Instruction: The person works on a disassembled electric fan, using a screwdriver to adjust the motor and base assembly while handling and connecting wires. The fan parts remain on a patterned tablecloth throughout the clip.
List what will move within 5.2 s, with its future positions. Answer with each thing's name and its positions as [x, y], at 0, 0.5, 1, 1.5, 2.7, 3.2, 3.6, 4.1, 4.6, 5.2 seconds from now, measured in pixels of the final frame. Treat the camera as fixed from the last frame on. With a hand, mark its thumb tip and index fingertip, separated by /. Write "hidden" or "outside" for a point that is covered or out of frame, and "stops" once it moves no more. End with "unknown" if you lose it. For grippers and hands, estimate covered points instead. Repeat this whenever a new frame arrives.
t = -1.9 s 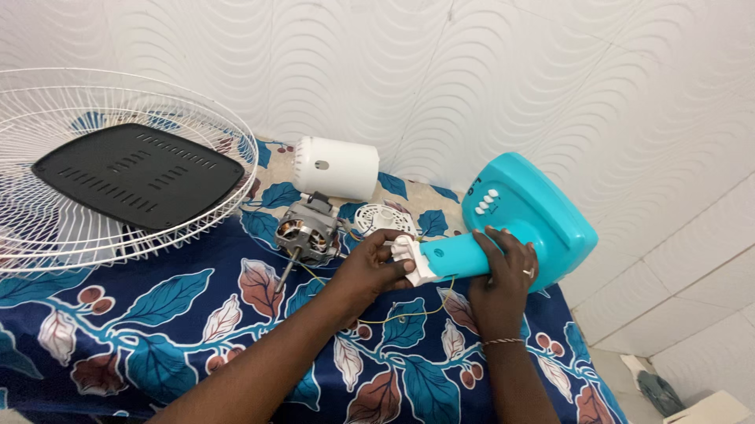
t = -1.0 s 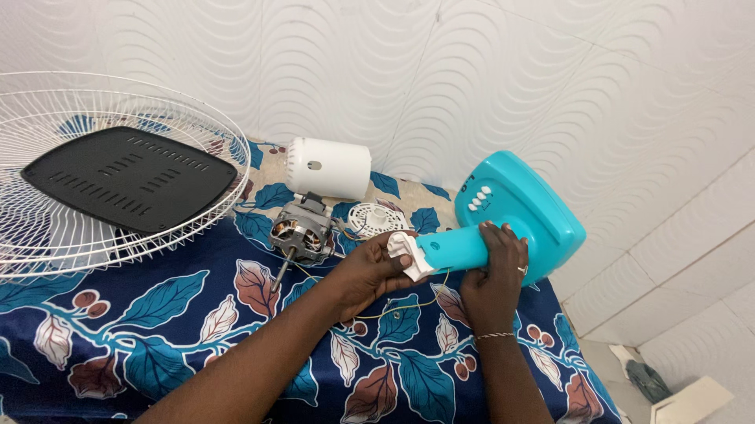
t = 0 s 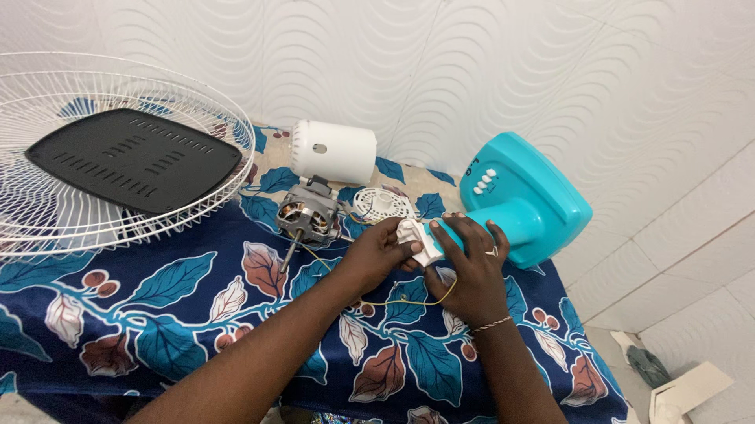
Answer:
grey metal fan motor: [309, 212] [309, 212] [309, 212] [309, 212] [318, 208] [318, 212] [327, 215] [328, 216] [351, 176] [338, 256]
left hand: [419, 246]/[420, 231] [398, 254]/[399, 244] [381, 304]/[381, 302] [384, 287]/[375, 286] [335, 208]/[284, 202] [336, 198]/[310, 207] [343, 214]/[319, 208] [338, 227]/[318, 220] [351, 225]/[347, 143] [314, 260]/[339, 227]
right hand: [429, 270]/[433, 226] [426, 260]/[430, 229] [424, 263]/[424, 231] [421, 276]/[423, 237] [426, 269]/[430, 233] stops

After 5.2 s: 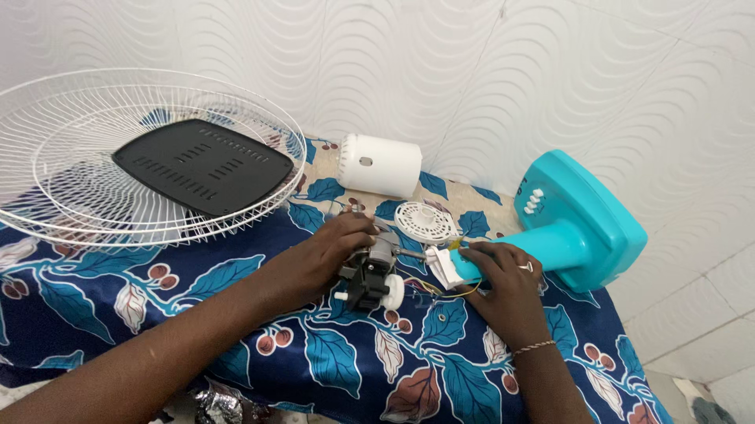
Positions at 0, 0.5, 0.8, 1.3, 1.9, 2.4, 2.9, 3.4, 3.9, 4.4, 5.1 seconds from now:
grey metal fan motor: [370, 269] [353, 235] [355, 236] [337, 238] [320, 249] stops
thin yellow wire: [448, 294] [448, 294] [423, 279] [424, 278] [455, 258] [477, 286] [468, 282] [458, 297] [464, 281] [452, 276] [444, 285]
left hand: [347, 271]/[373, 240] [338, 251]/[349, 204] [337, 247]/[354, 206] [296, 252]/[327, 207] [386, 252]/[396, 240] [440, 285]/[432, 282] [427, 277]/[415, 275] [419, 274]/[410, 276] [418, 274]/[408, 276] [427, 288]/[418, 284] [431, 295]/[429, 286]
right hand: [458, 290]/[463, 252] [494, 278]/[472, 248] [439, 294]/[437, 283] [438, 293]/[445, 290] [503, 274]/[502, 273] [508, 291]/[495, 287] [497, 278]/[504, 281] [472, 296]/[483, 278] [480, 298]/[486, 279] [473, 282]/[479, 274] [456, 288]/[459, 279]

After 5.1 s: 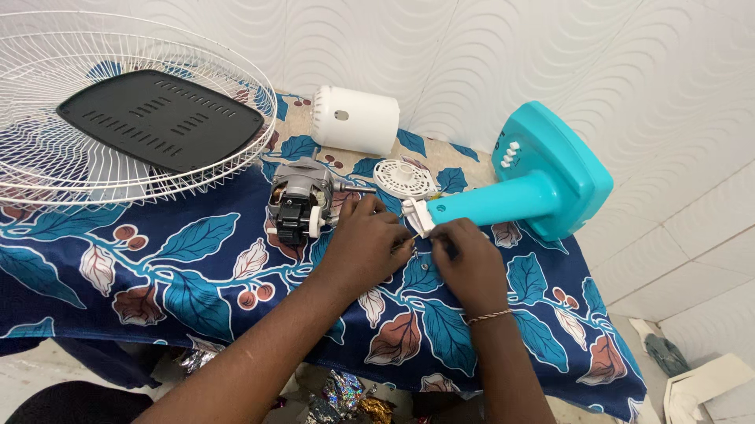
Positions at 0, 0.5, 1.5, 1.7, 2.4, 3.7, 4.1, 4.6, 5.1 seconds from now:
thin yellow wire: [422, 237] [429, 228] [427, 227] [426, 225] [429, 228] [389, 228] [392, 219] [405, 209] [403, 216]
left hand: [410, 247]/[408, 239] [410, 257]/[409, 248] [399, 233]/[397, 227] [405, 241]/[405, 233] [403, 235]/[397, 230] [356, 210]/[359, 203] [364, 227]/[365, 220] [356, 236]/[359, 233] [371, 223]/[371, 216]
right hand: [434, 239]/[437, 231] [448, 230]/[461, 232] [444, 237]/[452, 230] [445, 232]/[460, 227] [454, 230]/[461, 226] [419, 241]/[418, 226] [417, 236]/[422, 228] [421, 225]/[426, 216] [415, 230]/[416, 221]

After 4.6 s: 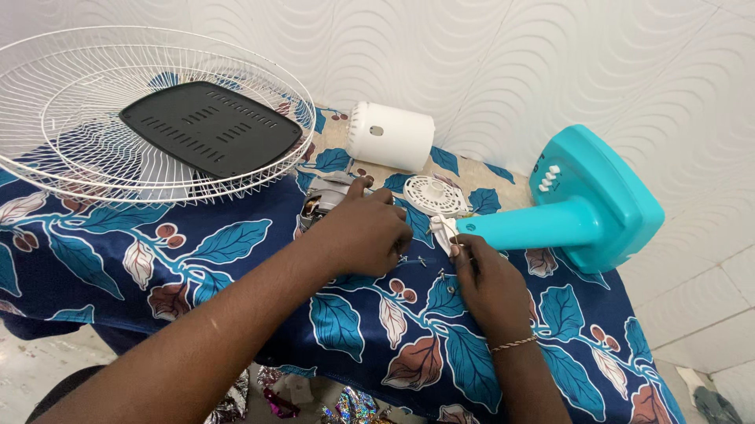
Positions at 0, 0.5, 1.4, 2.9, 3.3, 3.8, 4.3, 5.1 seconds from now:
thin yellow wire: [439, 236] [437, 243] [423, 253] [420, 247] [410, 230] stops
left hand: [387, 257]/[390, 254] [402, 244]/[403, 237] [412, 290]/[407, 278] [343, 224]/[315, 179] [339, 222]/[315, 181] [344, 223]/[318, 181] [344, 229]/[316, 184] [360, 237]/[338, 190]
right hand: [454, 251]/[459, 241] [447, 255]/[449, 245] [428, 256]/[436, 247] [470, 244]/[463, 235] [447, 200]/[443, 194] [415, 240]/[441, 218] [424, 225]/[431, 211] [427, 192]/[426, 180]

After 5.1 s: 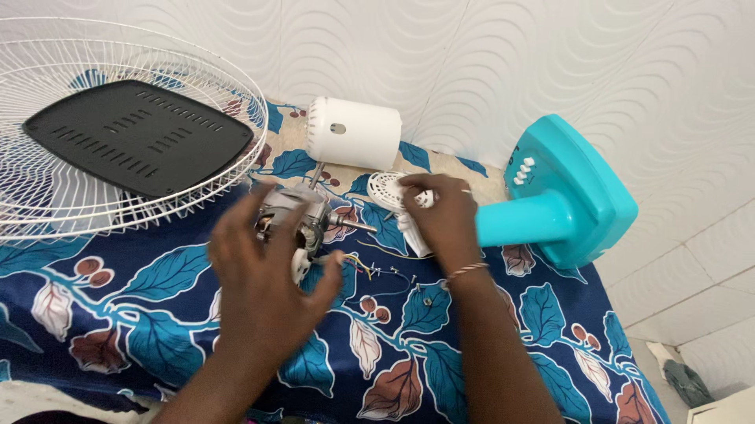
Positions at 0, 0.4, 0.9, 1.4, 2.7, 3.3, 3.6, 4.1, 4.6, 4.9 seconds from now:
teal fan base with neck: [552, 216] [555, 213] [551, 209] [552, 211] [558, 216] [552, 211] [556, 210] [559, 214] [576, 201] [565, 206]
yellow-handled screwdriver: hidden hidden hidden hidden hidden [443, 213] [443, 213] [436, 218] stops
small metal bolt: [423, 198] [463, 208] [452, 215] [445, 223] [457, 232] [452, 235] hidden hidden hidden hidden
left hand: [333, 259]/[301, 207] [451, 250]/[426, 197] [432, 253]/[427, 209] [433, 257]/[431, 212] [442, 269]/[445, 214] [447, 269]/[441, 220] [452, 272]/[449, 222] [460, 272]/[456, 207] [440, 226]/[437, 202] [448, 247]/[443, 190]
right hand: [406, 194]/[404, 181] [465, 210]/[468, 198] [454, 213]/[455, 205] [447, 226]/[447, 214] [463, 231]/[463, 222] [453, 238]/[450, 227] [474, 267]/[457, 231] [473, 263]/[476, 233] [503, 227]/[521, 192] [476, 236]/[493, 202]

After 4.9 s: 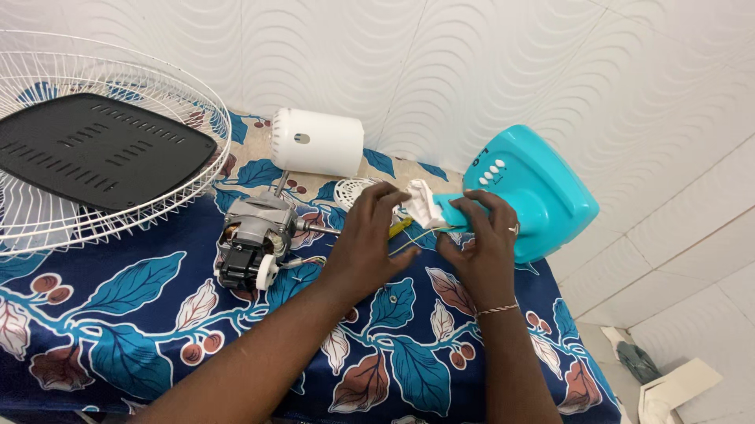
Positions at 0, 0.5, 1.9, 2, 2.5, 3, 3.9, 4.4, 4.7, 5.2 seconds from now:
teal fan base with neck: [521, 207] [517, 214] [526, 215] [523, 214] [522, 215] [523, 205] [522, 219] [519, 222] stops
left hand: [414, 251]/[406, 196] [412, 220]/[409, 209] [419, 220]/[421, 214] [418, 219]/[420, 214] [420, 220]/[419, 213] [415, 215]/[416, 212] [409, 217]/[405, 210] [421, 211]/[399, 210] [420, 211]/[397, 211] [416, 208]/[393, 212]
right hand: [440, 239]/[453, 206] [430, 238]/[441, 208] [431, 229]/[443, 193] [430, 227]/[443, 193] [429, 227]/[438, 192] [435, 215]/[432, 182] [425, 223]/[433, 190] [423, 235]/[423, 202] [421, 238]/[420, 202] [443, 255]/[437, 252]

